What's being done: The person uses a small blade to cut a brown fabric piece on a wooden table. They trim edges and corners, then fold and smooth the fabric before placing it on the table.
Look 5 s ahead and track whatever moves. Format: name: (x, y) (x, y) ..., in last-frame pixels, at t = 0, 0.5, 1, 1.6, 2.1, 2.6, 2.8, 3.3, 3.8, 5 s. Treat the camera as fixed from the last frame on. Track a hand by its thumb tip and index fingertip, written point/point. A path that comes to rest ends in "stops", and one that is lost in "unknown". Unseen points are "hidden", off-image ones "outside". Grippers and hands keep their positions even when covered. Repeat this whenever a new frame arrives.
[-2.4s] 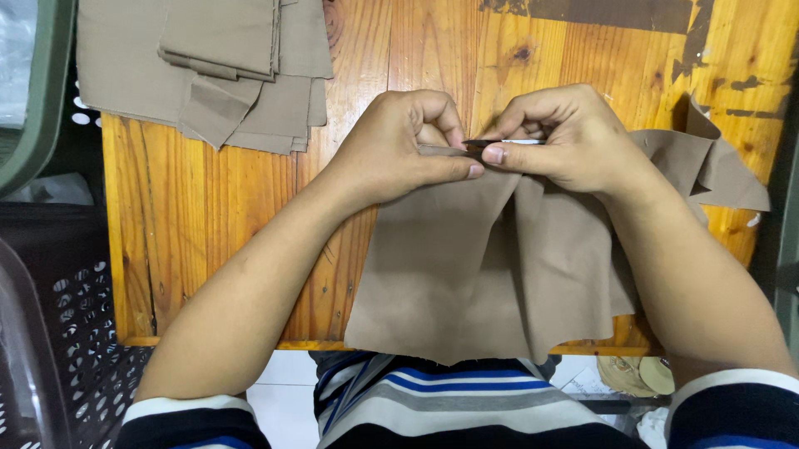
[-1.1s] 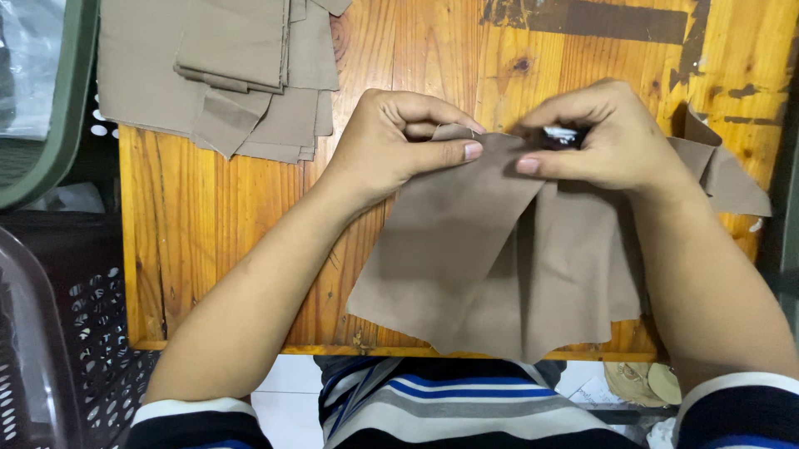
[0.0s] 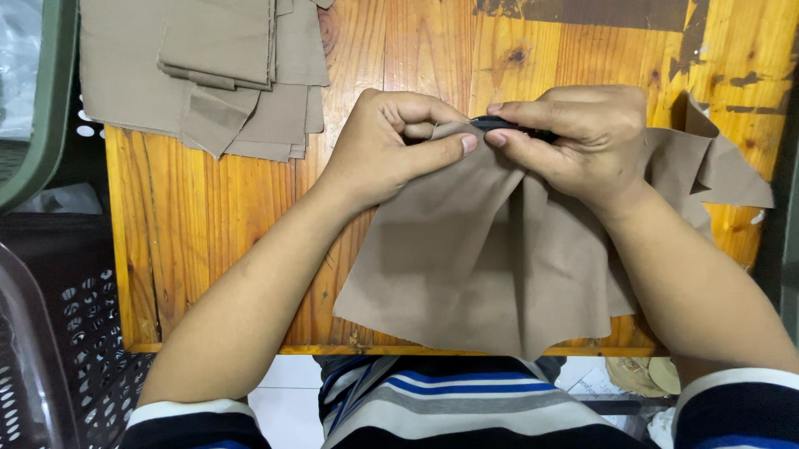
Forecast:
left hand: (474, 142)/(476, 138) (476, 145)/(476, 140) (477, 142)/(475, 137) (477, 142)/(474, 140) (478, 141)/(475, 137) (479, 145)/(480, 134) (479, 146)/(472, 142) (474, 139)/(478, 132) (467, 130)/(456, 134) (471, 131)/(466, 131)
right hand: (484, 133)/(499, 111) (486, 143)/(497, 117) (502, 122)/(500, 105) (493, 135)/(494, 119) (497, 136)/(497, 117) (491, 139)/(497, 117) (491, 137)/(491, 121) (497, 129)/(499, 110) (491, 136)/(493, 116) (491, 137)/(496, 117)

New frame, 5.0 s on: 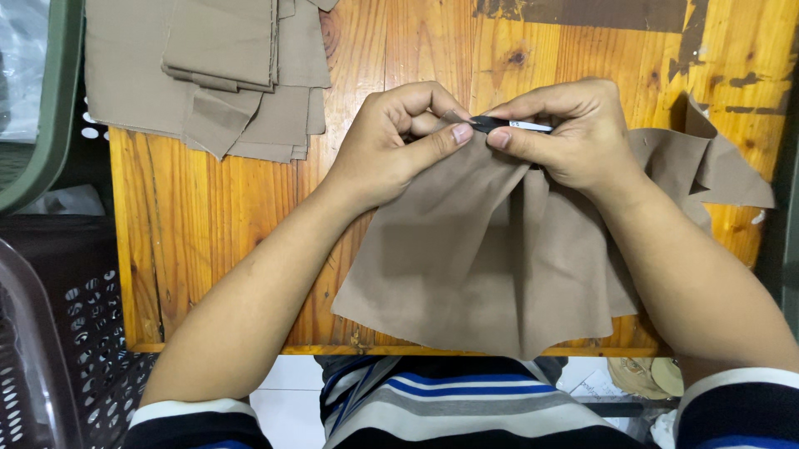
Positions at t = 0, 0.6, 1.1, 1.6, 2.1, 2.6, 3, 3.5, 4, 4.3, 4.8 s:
large brown fabric piece: (512, 249) (514, 250) (514, 250) (513, 249) (515, 248) (514, 251) (514, 252) (516, 249) (531, 237) stops
black thread snips: (509, 125) (514, 122) (523, 125) (526, 125) (528, 122) (529, 129) (552, 107) (544, 116) (554, 95) (534, 92) (592, 72)
left hand: (471, 131)/(465, 131) (472, 127)/(465, 134) (481, 136)/(475, 132) (461, 109)/(461, 117) (482, 151)/(481, 117) (487, 166)/(489, 159) (486, 165)/(486, 160) (480, 181)/(466, 153) (461, 122)/(461, 140) (438, 88)/(450, 89) (478, 126)/(469, 119)
right hand: (490, 137)/(495, 118) (494, 130)/(497, 115) (485, 145)/(494, 133) (492, 143)/(499, 133) (492, 138)/(501, 129) (484, 147)/(488, 136) (507, 103)/(508, 114) (494, 123)/(498, 125) (525, 110)/(526, 111) (513, 111)/(518, 117) (592, 64)/(558, 76)

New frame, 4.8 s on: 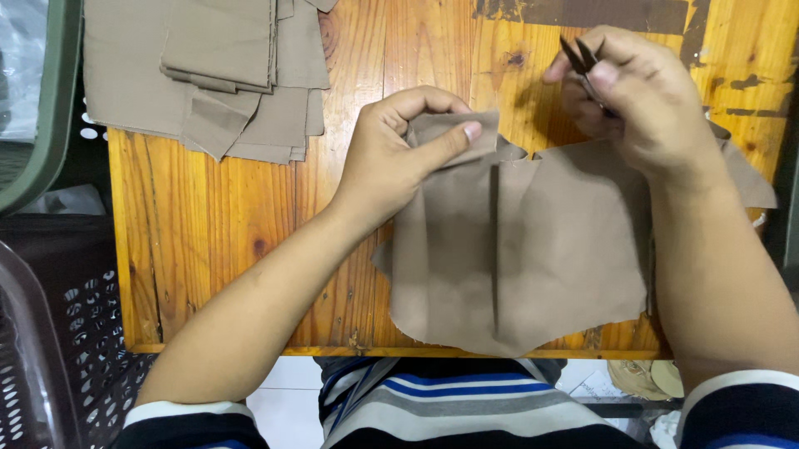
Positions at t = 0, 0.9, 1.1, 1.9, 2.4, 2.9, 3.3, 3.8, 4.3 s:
black thread snips: (589, 75) (536, 130) (529, 133) (527, 133) (523, 136) (524, 135) (515, 139) (521, 137) (513, 138)
left hand: (475, 129)/(466, 122) (486, 153)/(490, 143) (486, 154)/(490, 144) (488, 152)/(488, 145) (484, 156)/(486, 152) stops
right hand: (589, 67)/(556, 78) (516, 148)/(508, 124) (510, 148)/(501, 128) (509, 143)/(500, 128) (502, 152)/(496, 132) (504, 148)/(498, 132) (496, 151)/(491, 134) (501, 149)/(493, 132) (495, 153)/(487, 133)

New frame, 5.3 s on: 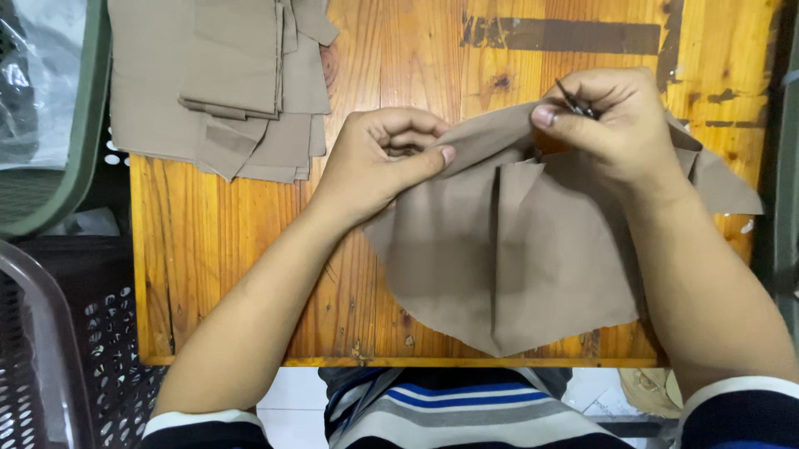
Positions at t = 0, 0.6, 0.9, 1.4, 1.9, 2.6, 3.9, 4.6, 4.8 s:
large brown fabric piece: (531, 237) (545, 172) (531, 169) (486, 245) (487, 257) (467, 221) (488, 207) stops
black thread snips: (577, 105) (751, 5) (625, 210) (640, 256) (635, 168) (629, 53) (631, 70) stops
left hand: (452, 155)/(452, 136) (416, 117)/(406, 113) (377, 77)/(362, 91) (390, 87)/(385, 62) (410, 100)/(413, 86) (353, 65)/(378, 72) (375, 122)/(357, 157) (361, 130)/(366, 151) (367, 144)/(368, 155)
right hand: (534, 112)/(552, 131) (706, 12)/(690, 50) (587, 226)/(639, 203) (602, 241)/(633, 272) unknown

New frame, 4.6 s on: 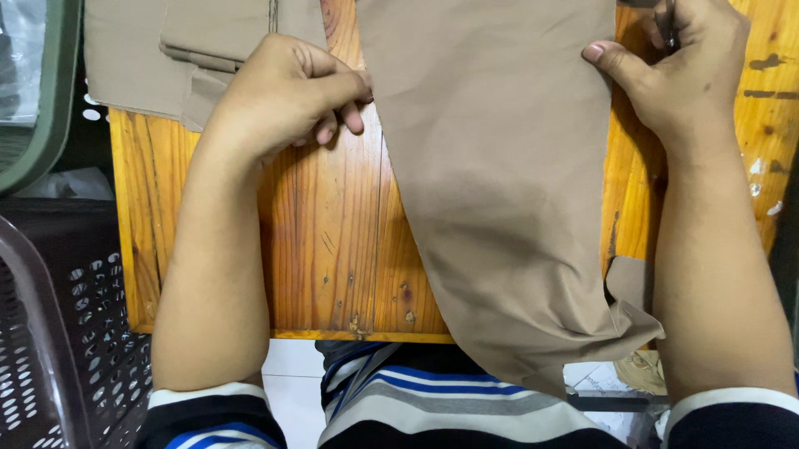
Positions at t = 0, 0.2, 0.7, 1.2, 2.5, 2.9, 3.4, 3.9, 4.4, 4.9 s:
large brown fabric piece: (506, 181) (505, 182) (505, 181) (517, 172) (518, 170) (512, 166) (512, 166) (512, 166) (512, 166) (501, 163)
black thread snips: (669, 27) (670, 30) (668, 32) (718, 20) (724, 22) (724, 22) (722, 24) (744, 15) outside (434, 64)
left hand: (364, 87)/(369, 111) (371, 104)/(372, 116) (370, 108)/(363, 139) (417, 129)/(396, 147) (402, 66)/(407, 85) (391, 69)/(394, 88) (372, 50)/(381, 61) (395, 60)/(412, 47) (382, 51)/(386, 63) (375, 55)/(386, 61)
right hand: (587, 46)/(669, 53) (585, 47)/(670, 57) (586, 45)/(674, 58) (630, 23)/(695, 31) (644, 18)/(713, 38) (645, 18)/(714, 37) (645, 17)/(714, 41) (691, 6)/(725, 31) (445, 6)/outside (413, 66)/(417, 49)

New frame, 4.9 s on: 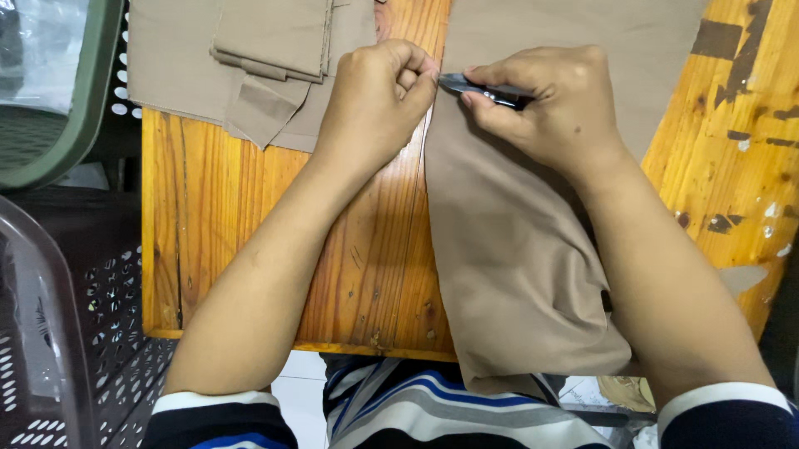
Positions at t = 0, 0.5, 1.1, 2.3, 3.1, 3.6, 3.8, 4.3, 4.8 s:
large brown fabric piece: (531, 187) (526, 188) (521, 194) (524, 197) (540, 213) (534, 249) (528, 253) (527, 250) (521, 256)
black thread snips: (487, 91) (475, 91) (468, 98) (476, 96) (563, 100) (647, 96) (567, 94) (649, 89) (606, 107)
left hand: (427, 76)/(435, 83) (425, 75)/(427, 83) (422, 75)/(426, 81) (434, 64)/(430, 75) (396, 62)/(415, 45) (489, 124)/(477, 115) (494, 124)/(485, 115) (520, 132)/(513, 123) (525, 140)/(533, 123)
right hand: (465, 91)/(472, 75) (460, 95)/(466, 78) (454, 96)/(460, 88) (463, 89)/(464, 83) (506, 126)/(560, 84) (561, 90)/(603, 85) (509, 102)/(555, 96) (574, 84)/(621, 102) (532, 130)/(587, 118)

